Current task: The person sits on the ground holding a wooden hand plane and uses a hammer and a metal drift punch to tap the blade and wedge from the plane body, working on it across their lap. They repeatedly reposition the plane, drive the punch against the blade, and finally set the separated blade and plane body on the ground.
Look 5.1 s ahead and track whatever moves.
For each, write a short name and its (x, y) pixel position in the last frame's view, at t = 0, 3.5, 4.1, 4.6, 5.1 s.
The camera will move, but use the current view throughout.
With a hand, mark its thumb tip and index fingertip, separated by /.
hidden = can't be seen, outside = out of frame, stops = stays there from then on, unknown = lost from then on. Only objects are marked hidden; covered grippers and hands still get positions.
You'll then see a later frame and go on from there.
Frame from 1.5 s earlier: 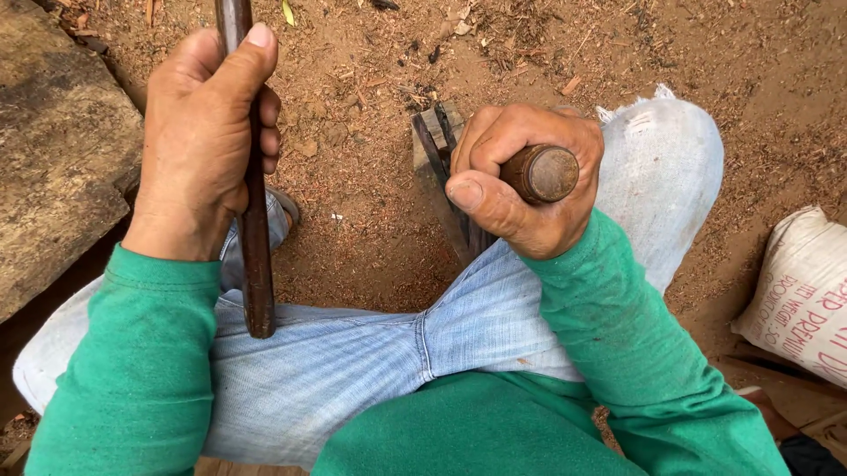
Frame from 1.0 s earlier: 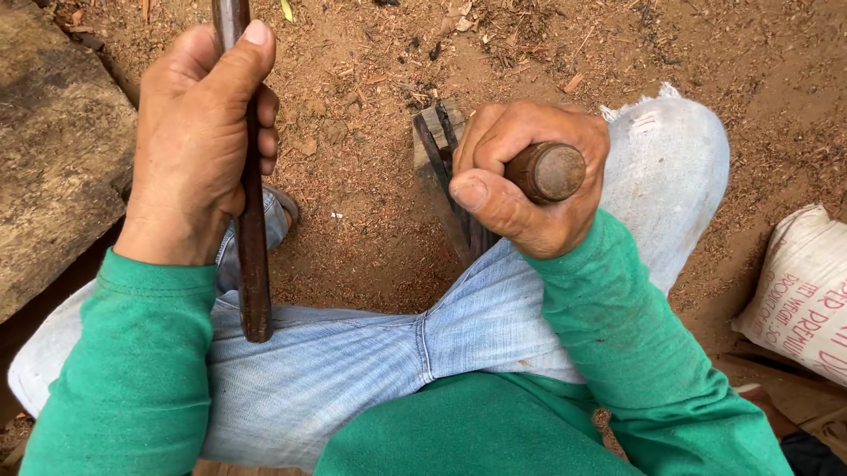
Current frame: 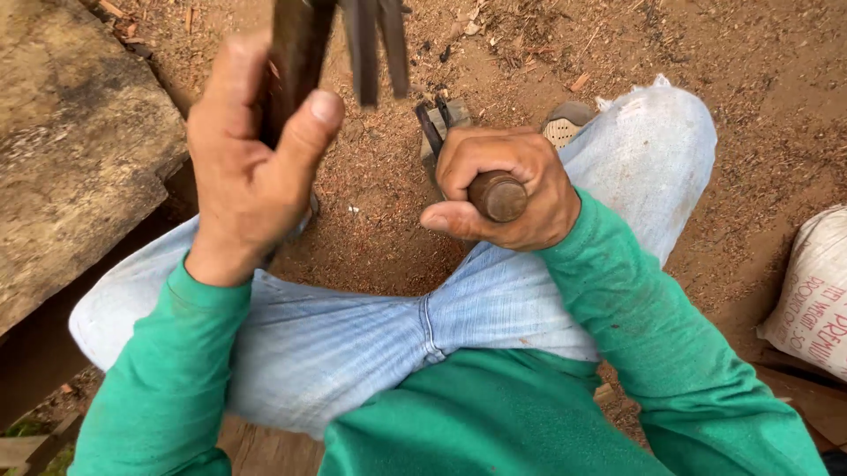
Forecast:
claw hammer with dark wooden handle: (294, 73) hidden (290, 304) (195, 321) (322, 157)
chisel-like punch with round wooden handle: (487, 192) (478, 218) (470, 225) (481, 225) (642, 153)
right hand: (430, 218)/(466, 204) (434, 195)/(481, 209) (426, 208)/(480, 221) (439, 210)/(486, 216) (640, 127)/(627, 151)

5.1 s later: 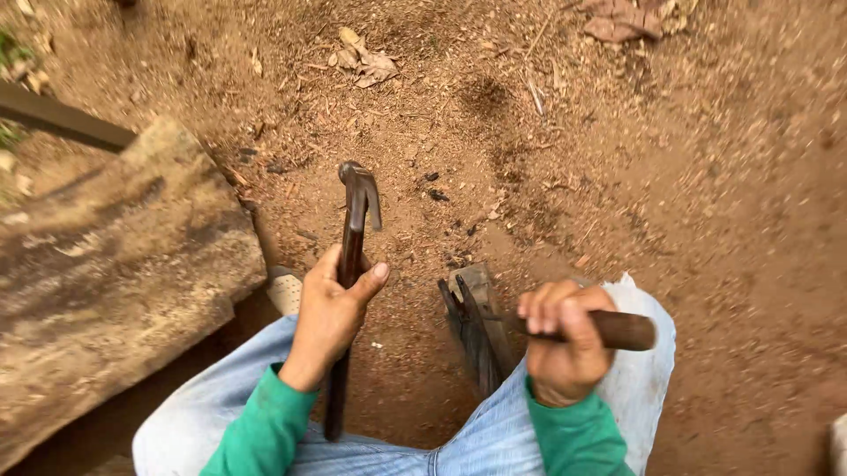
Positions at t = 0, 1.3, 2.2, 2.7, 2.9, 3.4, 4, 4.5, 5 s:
claw hammer with dark wooden handle: (349, 271) (396, 293) (395, 290) (394, 290) (392, 287) (397, 286) (397, 288) (350, 224) (336, 221)
chisel-like punch with round wooden handle: (576, 327) (435, 268) (411, 279) (415, 279) (423, 287) (414, 260) (433, 270) stops
left hand: (385, 268)/(366, 275) (405, 264)/(398, 259) (420, 258)/(408, 256) (420, 257)/(407, 258) (416, 252)/(404, 253) (425, 259)/(414, 261) (421, 255)/(415, 257) (373, 226)/(355, 218) (355, 222)/(340, 217)
right hand: (574, 308)/(567, 321) (431, 263)/(445, 258) (385, 304)/(413, 296) (385, 305)/(409, 297) (407, 307)/(414, 285) (421, 270)/(424, 252) (405, 274)/(430, 277) (412, 272)/(432, 279) (412, 272)/(435, 280)

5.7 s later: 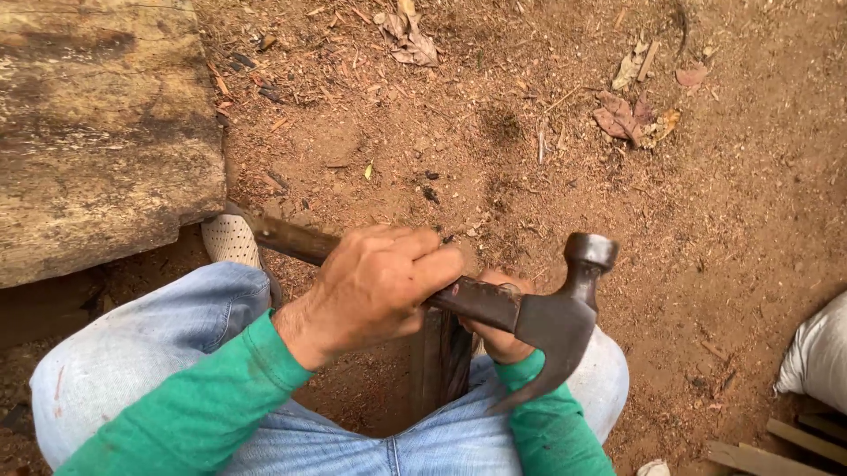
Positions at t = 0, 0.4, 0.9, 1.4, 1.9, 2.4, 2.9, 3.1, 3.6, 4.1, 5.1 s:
claw hammer with dark wooden handle: (443, 288) (448, 298) (387, 294) (378, 302) (370, 312) (400, 246) (407, 299) (412, 300) (423, 295) (416, 301) (433, 264)
chisel-like punch with round wooden handle: hidden hidden hidden hidden hidden (480, 303) (503, 313) (501, 325) (506, 330) (513, 320) (497, 322)
left hand: (429, 296)/(444, 271) (427, 303)/(436, 281) (398, 312)/(418, 289) (365, 305)/(375, 284) (375, 325)/(394, 296) (411, 259)/(400, 246) (448, 276)/(444, 279) (452, 281)/(447, 280) (458, 284)/(450, 282) (450, 283)/(448, 283) (448, 278)/(444, 250)
right hand: (457, 312)/(469, 310) (459, 314)/(472, 305) (449, 330)/(441, 308) (439, 315)/(436, 296) (448, 306)/(455, 311) (450, 304)/(464, 309) (476, 313)/(489, 321) (473, 328)/(489, 334) (475, 329)/(490, 337) (490, 316)/(499, 327) (471, 333)/(488, 335)

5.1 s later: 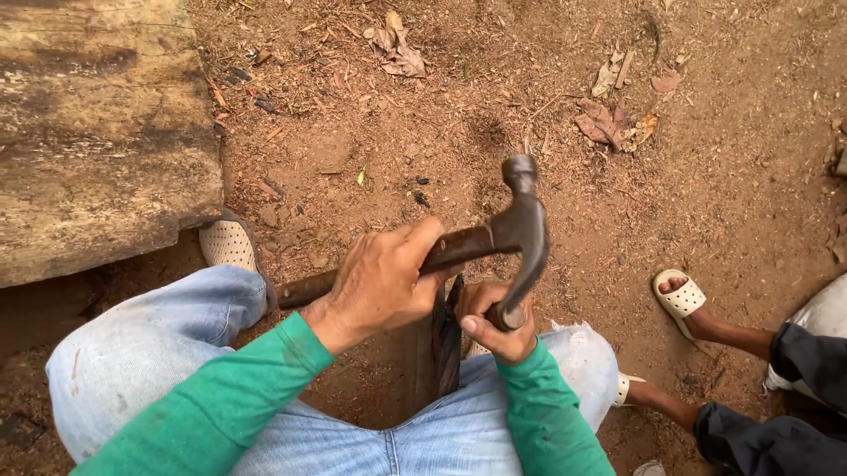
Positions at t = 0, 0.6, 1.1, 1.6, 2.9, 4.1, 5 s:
claw hammer with dark wooden handle: (430, 254) (421, 304) (394, 270) (434, 280) (386, 253) (401, 280) (415, 281)
chisel-like punch with round wooden handle: (490, 315) (510, 306) (531, 297) (467, 283) (411, 250) (420, 292) (436, 297)
small dark wooden wedge: hidden hidden hidden hidden hidden (472, 254) (479, 237)
left hand: (444, 268)/(441, 240) (442, 309)/(451, 297) (440, 238)/(423, 252) (471, 276)/(461, 266) (417, 231)/(401, 227) (433, 278)/(438, 255) (451, 266)/(449, 256)
right hand: (464, 324)/(481, 328) (476, 337)/(470, 315) (528, 312)/(531, 303) (428, 360)/(463, 282) (422, 346)/(417, 333) (498, 245)/(499, 238) (501, 225)/(486, 225)

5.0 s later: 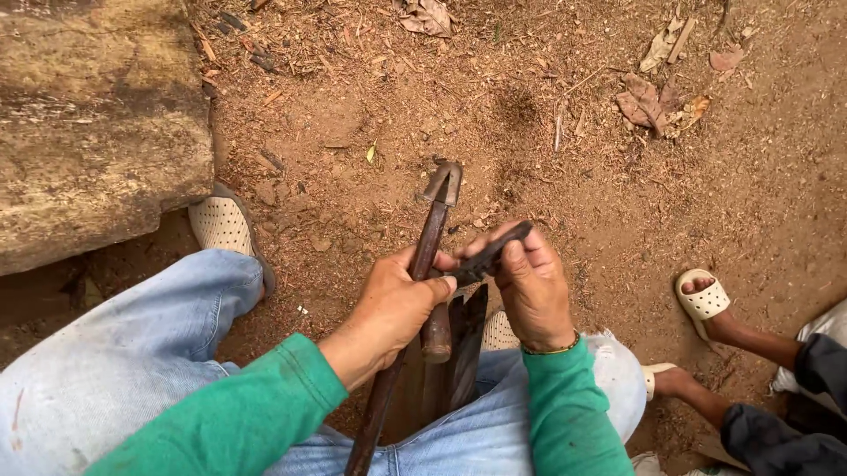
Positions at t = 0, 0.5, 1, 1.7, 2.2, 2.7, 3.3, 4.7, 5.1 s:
claw hammer with dark wooden handle: (412, 297) (407, 293) (421, 298) (441, 234) (443, 256) (449, 266) (443, 283) (402, 278) (400, 275)
chisel-like punch with round wooden handle: (435, 317) (435, 286) (447, 307) (510, 288) (488, 283) (478, 283) (495, 321) (484, 333) (474, 333)
small dark wooden wedge: (490, 253) (513, 296) (486, 320) (554, 291) (541, 285) (518, 292) (547, 330) hidden (523, 344)
left hand: (454, 282)/(452, 270) (439, 251)/(433, 252) (456, 265)/(452, 263) (471, 249)/(444, 231) (477, 277)/(468, 246) (484, 301)/(480, 261) (452, 296)/(441, 268) (444, 298)/(429, 262) (444, 297)/(422, 262)
right hand: (517, 242)/(498, 237) (467, 294)/(484, 241) (444, 321)/(444, 278) (534, 302)/(507, 252) (511, 296)/(500, 262) (489, 308)/(472, 262) (498, 349)/(493, 307) (492, 363)/(484, 315) (480, 362)/(471, 321)

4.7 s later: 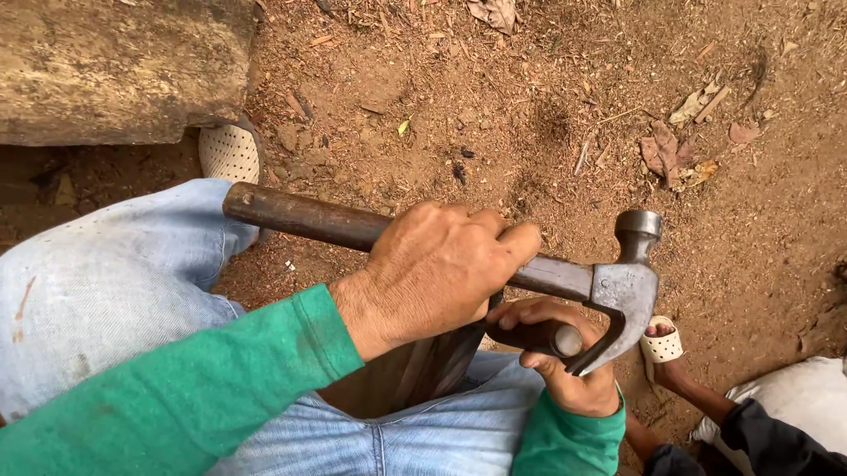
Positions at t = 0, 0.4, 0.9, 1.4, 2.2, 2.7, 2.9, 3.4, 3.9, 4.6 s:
claw hammer with dark wooden handle: (470, 258) (470, 254) (468, 281) (447, 280) (482, 272) (474, 258) (470, 258) (470, 262) (466, 281) (441, 282)
chisel-like punch with round wooden handle: (523, 333) (511, 331) (503, 340) (509, 339) (519, 338) (522, 319) (522, 318) (522, 322) (516, 324) hidden
left hand: (504, 289)/(507, 249) (507, 288)/(501, 247) (509, 300)/(499, 293) (512, 317)/(517, 311) (504, 295)/(499, 262) (515, 281)/(498, 250) (513, 275)/(491, 247) (515, 286)/(497, 252) (511, 297)/(501, 281) (514, 317)/(508, 308)
right hand: (528, 364)/(524, 316) (514, 360)/(508, 318) (528, 330)/(525, 298) (537, 293)/(541, 268) (515, 360)/(516, 325) (504, 346)/(524, 304) (510, 334)/(525, 302) (512, 340)/(524, 306) (503, 338)/(514, 309) (484, 378)/(486, 333)

